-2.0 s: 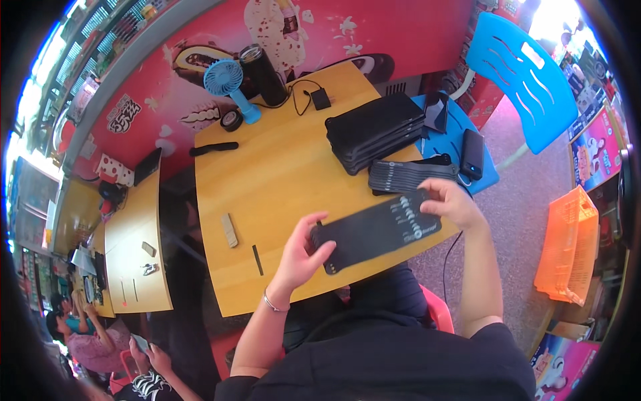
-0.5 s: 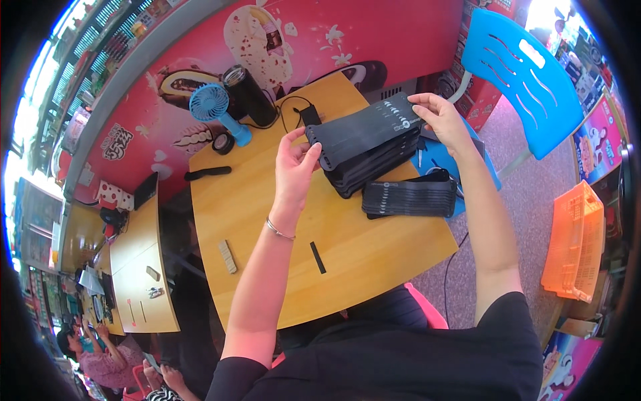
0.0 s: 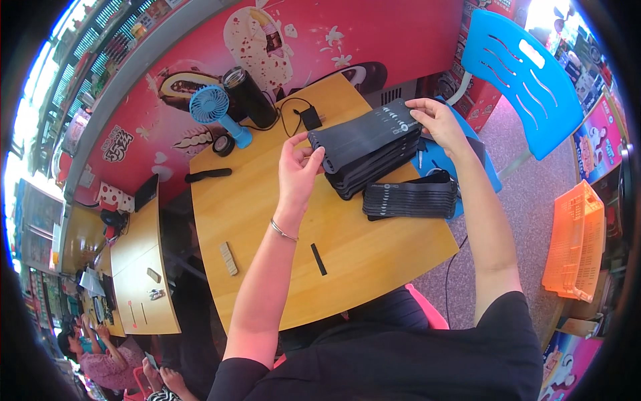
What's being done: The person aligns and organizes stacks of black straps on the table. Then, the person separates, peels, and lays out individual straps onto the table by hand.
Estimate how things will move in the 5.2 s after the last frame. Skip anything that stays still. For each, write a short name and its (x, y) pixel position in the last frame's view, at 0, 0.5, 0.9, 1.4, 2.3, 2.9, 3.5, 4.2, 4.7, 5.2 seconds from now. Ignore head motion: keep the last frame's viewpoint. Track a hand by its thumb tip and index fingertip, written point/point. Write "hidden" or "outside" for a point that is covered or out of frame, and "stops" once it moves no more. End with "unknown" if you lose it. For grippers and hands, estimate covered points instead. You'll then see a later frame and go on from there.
bundle of black straps with white logo: (365, 135) (365, 137) (365, 137) (364, 137) (353, 258) stops
right hand: (415, 110)/(409, 102) (415, 111)/(410, 104) (412, 111)/(407, 106) (411, 111)/(406, 106) (397, 244)/(400, 218) (394, 243)/(399, 226) stops

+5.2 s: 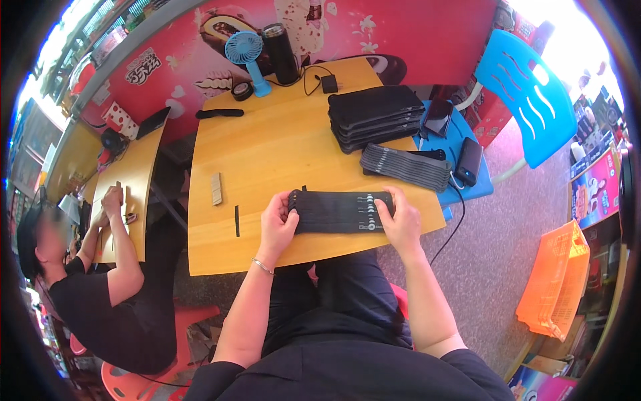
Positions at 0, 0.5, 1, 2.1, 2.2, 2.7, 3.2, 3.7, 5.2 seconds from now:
bundle of black straps with white logo: (340, 212) (340, 212) (340, 212) (343, 212) (343, 211) (341, 213) (340, 212) (340, 213) (328, 200)
left hand: (298, 207)/(297, 191) (297, 207)/(298, 193) (297, 207)/(297, 193) (304, 208)/(302, 193) (305, 208)/(303, 193) (302, 209)/(301, 193) (299, 208)/(299, 192) (298, 208)/(298, 191) (283, 202)/(278, 194)
right hand: (381, 200)/(390, 187) (381, 200)/(390, 187) (381, 201)/(389, 188) (387, 198)/(392, 186) (387, 198)/(392, 186) (384, 199)/(391, 186) (382, 201)/(390, 188) (381, 200)/(389, 188) (373, 209)/(384, 202)

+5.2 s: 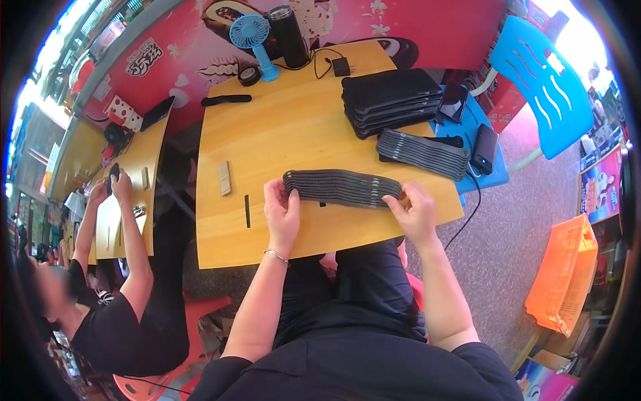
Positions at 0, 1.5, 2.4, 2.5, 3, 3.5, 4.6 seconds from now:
bundle of black straps with white logo: (342, 187) (341, 188) (336, 189) (326, 191) (272, 206) (269, 208) (263, 229)

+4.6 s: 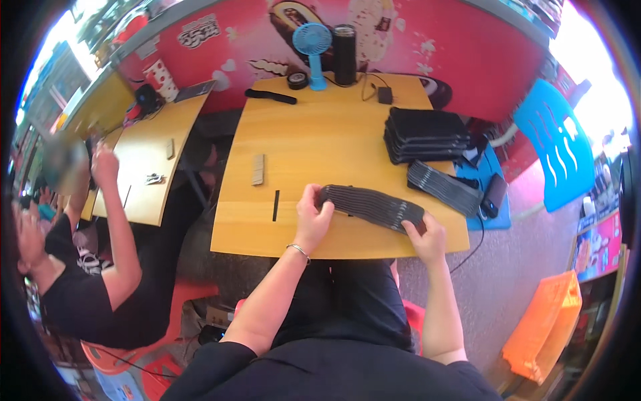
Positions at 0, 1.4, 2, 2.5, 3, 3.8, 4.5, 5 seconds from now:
left hand: (333, 198)/(328, 191) (326, 191)/(326, 189) (324, 191)/(327, 196) (324, 188)/(328, 194) (302, 188)/(311, 187) (401, 388)/(434, 363) outside (382, 236)/(393, 211)
right hand: (408, 221)/(417, 211) (405, 221)/(416, 218) (410, 222)/(418, 215) (410, 217)/(419, 215) (408, 220)/(418, 216) (412, 217)/(423, 202) (422, 215)/(427, 206) (471, 205)/(491, 195)

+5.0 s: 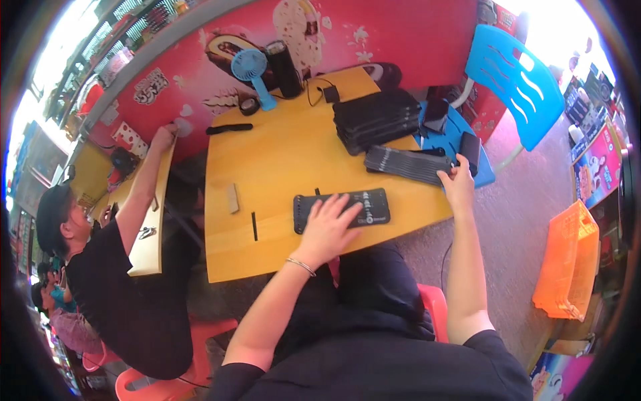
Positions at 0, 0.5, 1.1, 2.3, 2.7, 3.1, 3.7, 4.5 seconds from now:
fanned bundle of gray-black straps: (408, 164) (409, 168) (378, 184) (321, 155) (300, 180) stops
plain black strap bundle: (429, 151) (429, 151) (408, 163) (412, 179) (404, 186) (399, 190) (397, 216) (392, 184)
left hand: (358, 228)/(360, 201) (339, 220)/(335, 197) (370, 205)/(373, 174) (336, 172)/(308, 145) (374, 148)/(366, 105) (387, 147)/(395, 99) (377, 143)/(393, 100) (313, 191)/(294, 159)
right hand: (443, 171)/(460, 154) (444, 174)/(452, 164) (441, 165)/(447, 152) (449, 178)/(450, 167) (435, 186)/(438, 174) (418, 192)/(422, 171) (426, 226)/(419, 200) (426, 209)/(417, 185)

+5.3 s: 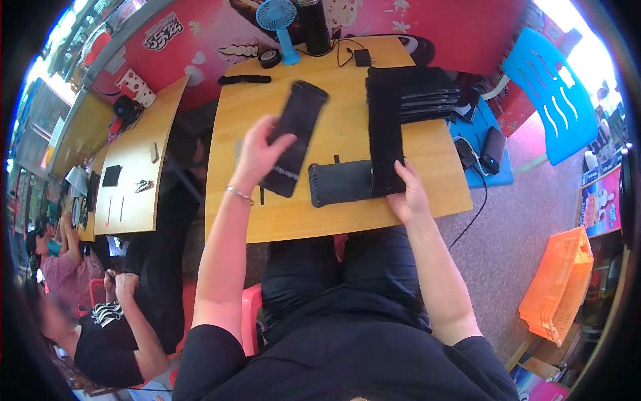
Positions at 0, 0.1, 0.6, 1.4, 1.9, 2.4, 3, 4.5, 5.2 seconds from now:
fanned bundle of gray-black straps: (293, 138) (234, 124) (273, 189) (326, 210) (354, 179) (344, 200) (297, 215) (319, 225) (303, 224)
plain black strap bundle: (386, 132) (390, 132) (427, 150) (386, 193) (364, 208) (341, 211) (295, 214) (320, 222) (304, 222)
left hand: (293, 134)/(286, 124) (237, 119)/(232, 110) (276, 188)/(271, 172) (358, 253)/(323, 174) (370, 274)/(328, 179) (340, 233)/(321, 184) (243, 213)/(272, 179) (267, 201)/(309, 182) (246, 206)/(293, 182)
right hand: (399, 159)/(393, 151) (403, 160)/(396, 151) (417, 170)/(418, 147) (383, 214)/(383, 203) (364, 227)/(360, 214) (350, 224)/(340, 243) (340, 263)/(340, 276) (399, 186)/(411, 168) (385, 205)/(389, 198)

